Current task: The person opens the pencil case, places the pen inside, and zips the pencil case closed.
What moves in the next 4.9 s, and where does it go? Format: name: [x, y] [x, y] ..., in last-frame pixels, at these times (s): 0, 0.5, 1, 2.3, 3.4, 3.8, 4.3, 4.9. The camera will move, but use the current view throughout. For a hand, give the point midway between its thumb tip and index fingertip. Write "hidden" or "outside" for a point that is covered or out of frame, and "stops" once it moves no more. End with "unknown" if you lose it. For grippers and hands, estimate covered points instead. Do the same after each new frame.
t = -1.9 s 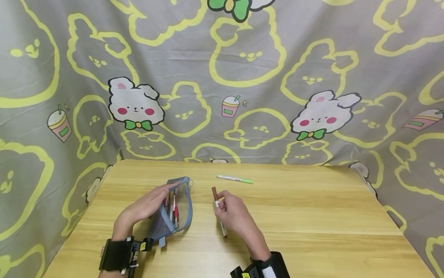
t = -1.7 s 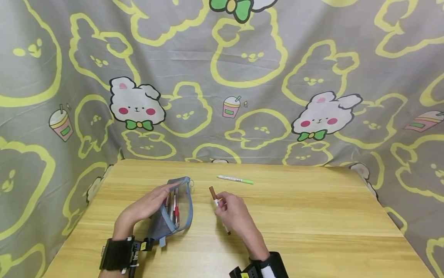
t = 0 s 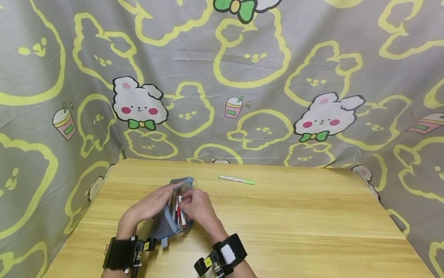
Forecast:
white pen with green cap: [237, 180] [237, 180] [237, 180] [236, 180] [236, 180] [237, 181] [236, 184] [231, 191]
right hand: [185, 203] [188, 200] [213, 189] [239, 180] [239, 179] [241, 182] [241, 183] [235, 189]

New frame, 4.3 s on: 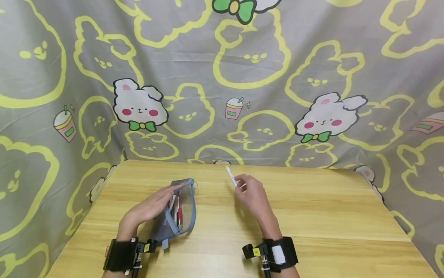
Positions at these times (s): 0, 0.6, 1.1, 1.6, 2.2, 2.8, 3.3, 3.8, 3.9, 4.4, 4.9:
white pen with green cap: [237, 185] [232, 192] [220, 201] [210, 206] [194, 210] [190, 214] stops
right hand: [241, 184] [235, 191] [224, 200] [214, 206] [199, 209] [203, 203] [211, 200] [211, 193] [209, 190] [207, 187] [205, 188]

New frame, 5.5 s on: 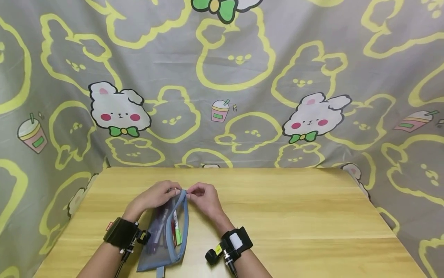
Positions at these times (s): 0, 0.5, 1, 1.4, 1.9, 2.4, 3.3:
right hand: [191, 196] [191, 199] [187, 212] [184, 229] [182, 260] [182, 275] [190, 274]

